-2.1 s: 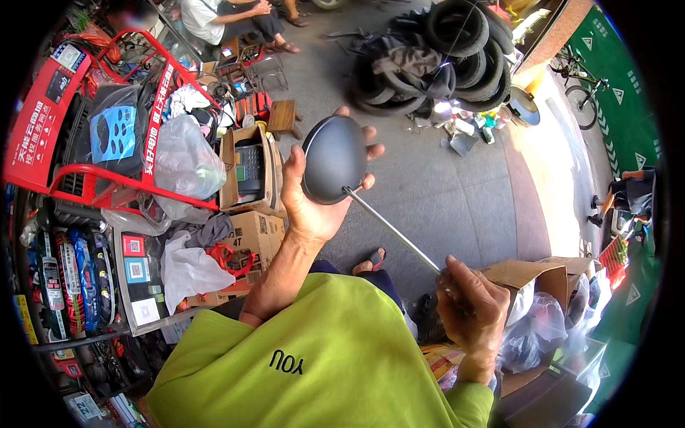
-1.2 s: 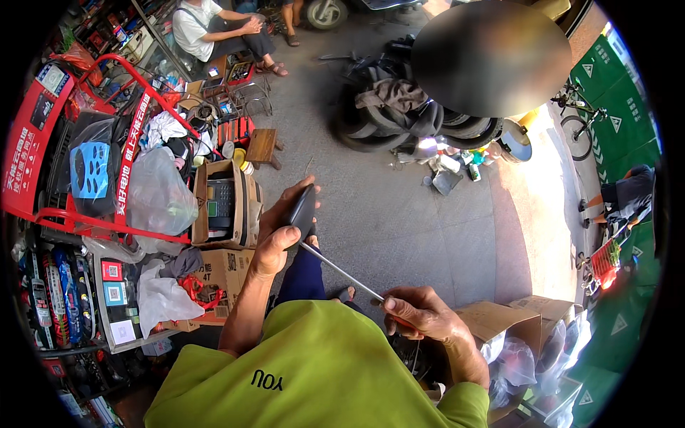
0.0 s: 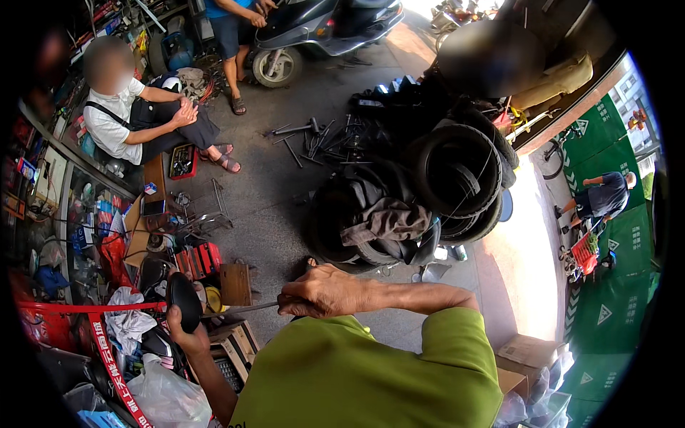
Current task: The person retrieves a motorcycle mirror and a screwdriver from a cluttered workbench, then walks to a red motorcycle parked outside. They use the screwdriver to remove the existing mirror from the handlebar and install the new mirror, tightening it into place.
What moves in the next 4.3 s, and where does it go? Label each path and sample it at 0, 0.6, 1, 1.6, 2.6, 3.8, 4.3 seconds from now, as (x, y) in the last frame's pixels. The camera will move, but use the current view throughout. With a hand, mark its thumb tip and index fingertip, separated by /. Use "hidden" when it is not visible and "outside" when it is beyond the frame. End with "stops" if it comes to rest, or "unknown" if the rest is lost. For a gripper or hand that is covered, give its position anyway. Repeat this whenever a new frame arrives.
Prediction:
round black mirror head: (183, 302) (197, 127) (274, 63) (314, 40) (387, 30) (379, 23) (379, 24)
red-handled screwdriver: (262, 306) (304, 121) (281, 49) (338, 30) (387, 33) (375, 25) (375, 25)
left hand: (171, 304)/(174, 275) (177, 115)/(206, 111) (270, 47)/(282, 62) (311, 36)/(317, 40) (385, 28)/(388, 29) (380, 22)/(381, 24) (380, 23)/(382, 25)
right hand: (286, 314)/(293, 302) (314, 125)/(320, 135) (265, 59)/(285, 64) (330, 33)/(327, 38) (397, 33)/(393, 39) (432, 80)/(430, 82) (439, 83)/(437, 88)

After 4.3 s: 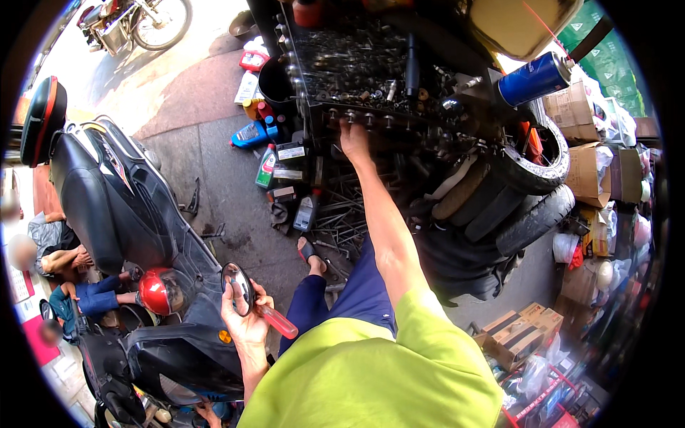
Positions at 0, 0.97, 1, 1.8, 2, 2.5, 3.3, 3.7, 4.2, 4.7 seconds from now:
round black mirror head: (238, 289) (253, 285) (253, 285) (251, 291) (253, 294) (250, 299) (259, 295) (266, 292) (252, 296) (253, 291)
red-handled screwdriver: (257, 308) (272, 307) (273, 306) (271, 311) (271, 312) (270, 317) (281, 314) (293, 316) (275, 315) (272, 312)
silver combination wrench: hidden hidden hidden hidden hidden hidden (324, 187) (288, 262) (305, 202) (343, 140)
left hand: (227, 284)/(236, 281) (242, 281)/(249, 279) (243, 281)/(251, 279) (240, 288)/(246, 284) (242, 290)/(247, 288) (240, 295)/(245, 291) (248, 291)/(257, 287) (254, 288)/(265, 283) (243, 294)/(248, 288) (241, 289)/(247, 285)
right hand: (342, 120)/(345, 124) (357, 204)/(352, 202) (354, 212)/(348, 208) (378, 123)/(380, 130) (373, 135)/(381, 141) (340, 126)/(343, 124) (320, 180)/(317, 181) (279, 259)/(268, 235) (309, 176)/(298, 187) (342, 122)/(339, 132)

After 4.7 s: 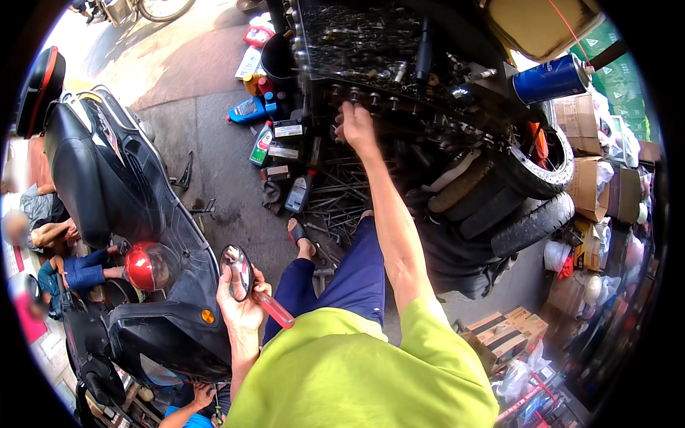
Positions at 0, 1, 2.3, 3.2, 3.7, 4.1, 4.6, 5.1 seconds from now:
round black mirror head: (238, 272) (238, 263) (252, 257) (242, 267) (190, 289) (154, 249) (88, 123) (85, 54)
red-handled screwdriver: (256, 294) (254, 286) (272, 287) (263, 296) (210, 314) (171, 275) (94, 134) (87, 60)
silver combination wrench: hidden hidden (346, 240) (360, 242) (213, 244) (175, 167) (110, 54) outside
left hand: (226, 268)/(232, 265) (225, 257)/(234, 258) (242, 250)/(250, 249) (229, 262)/(239, 259) (183, 287)/(188, 278) (147, 248)/(151, 242) (83, 127)/(87, 123) (83, 55)/(85, 53)
right hand: (345, 101)/(341, 111) (353, 107)/(353, 113) (353, 229)/(333, 226) (352, 240)/(342, 243) (211, 236)/(202, 226) (175, 173)/(171, 166) (103, 49)/(110, 62) outside

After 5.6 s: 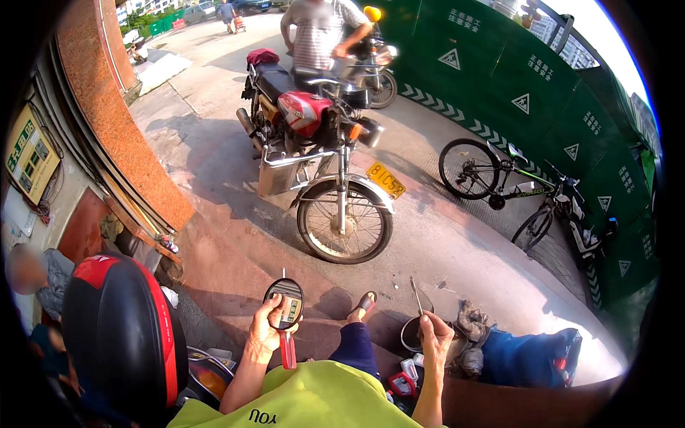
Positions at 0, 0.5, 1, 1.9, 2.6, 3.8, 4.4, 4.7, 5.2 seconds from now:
round black mirror head: (284, 304) (275, 159) (258, 137) (272, 88) (282, 78) stops
red-handled screwdriver: (286, 333) (285, 181) (260, 153) (275, 103) (284, 87) (286, 74) stops
silver combination wrench: (420, 306) (397, 119) (365, 104) (362, 101) (362, 104) (348, 104) (365, 112) (356, 93) (349, 101)
left hand: (276, 296)/(288, 300) (265, 155)/(275, 156) (252, 133)/(257, 135) (265, 84)/(271, 84) (276, 75)/(285, 76) (281, 74)/(290, 77) (279, 74)/(288, 80) stops
right hand: (423, 317)/(420, 315) (400, 119)/(401, 125) (368, 107)/(369, 110) (364, 102)/(367, 105) (365, 103)/(365, 107) (348, 102)/(350, 109) (368, 112)/(369, 115) (370, 98)/(363, 94) (351, 99)/(345, 107)

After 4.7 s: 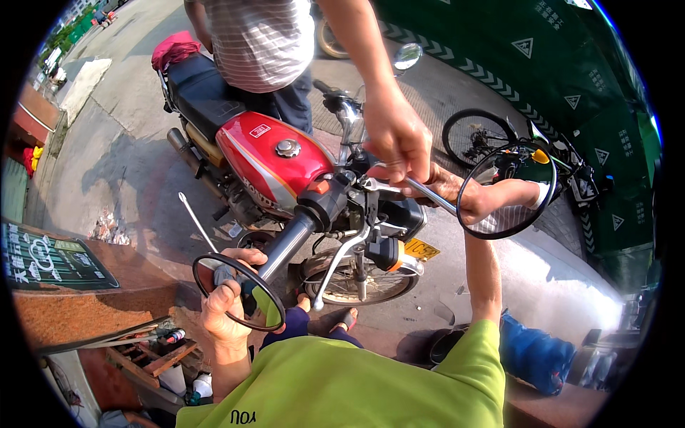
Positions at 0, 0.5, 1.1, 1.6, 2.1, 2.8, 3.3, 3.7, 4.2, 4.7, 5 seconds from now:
round black mirror head: (239, 292) (239, 295) (264, 303) (276, 306) (285, 310) (278, 307) (279, 305) (281, 306) (283, 306) stops
red-handled screwdriver: (226, 266) (227, 266) (232, 268) (240, 266) (242, 272) (237, 270) (236, 270) (236, 272) stops
silver combination wrench: (396, 189) (386, 220) (388, 217) (390, 217) (383, 222) (406, 227) (398, 212) (390, 215) (381, 224) (385, 220) (378, 221)
left hand: (224, 292)/(242, 258) (228, 296)/(246, 277) (258, 316)/(272, 302) (276, 315)/(283, 306) (286, 320)/(286, 311) (279, 316)/(282, 306) (281, 315)/(282, 304) (283, 316)/(283, 306) (286, 315)/(288, 304) stops
right hand: (432, 214)/(413, 198) (391, 220)/(380, 236) (390, 214)/(381, 230) (399, 223)/(390, 235) (388, 228)/(379, 244) (416, 229)/(414, 254) (407, 214)/(409, 238) (397, 216)/(400, 243) (388, 225)/(383, 249) (393, 221)/(390, 246) (386, 226)/(380, 247)

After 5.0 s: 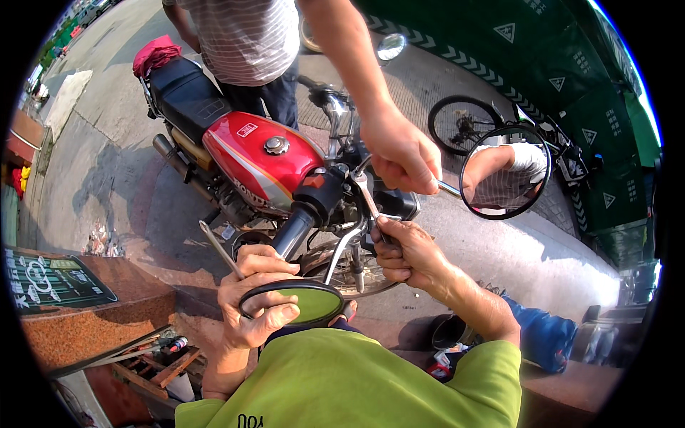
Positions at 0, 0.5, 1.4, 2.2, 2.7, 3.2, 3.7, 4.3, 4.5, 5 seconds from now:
silver combination wrench: (375, 213) (379, 214) (379, 195) (377, 185) (377, 182) (375, 180) (390, 192) (400, 198) (412, 206) (447, 232)
left hand: (297, 313)/(293, 300) (298, 314)/(296, 306) (294, 330)/(294, 292) (296, 326)/(296, 289) (294, 327)/(296, 289) (293, 328)/(295, 293) (297, 324)/(297, 289) stops
right hand: (382, 217)/(378, 239) (386, 217)/(382, 243) (361, 195)/(370, 178) (361, 185)/(374, 176) (363, 191)/(367, 171) (358, 185)/(370, 169) (383, 187)/(389, 177) (401, 202)/(409, 191) (487, 235)/(489, 216) (469, 190)/(500, 176)

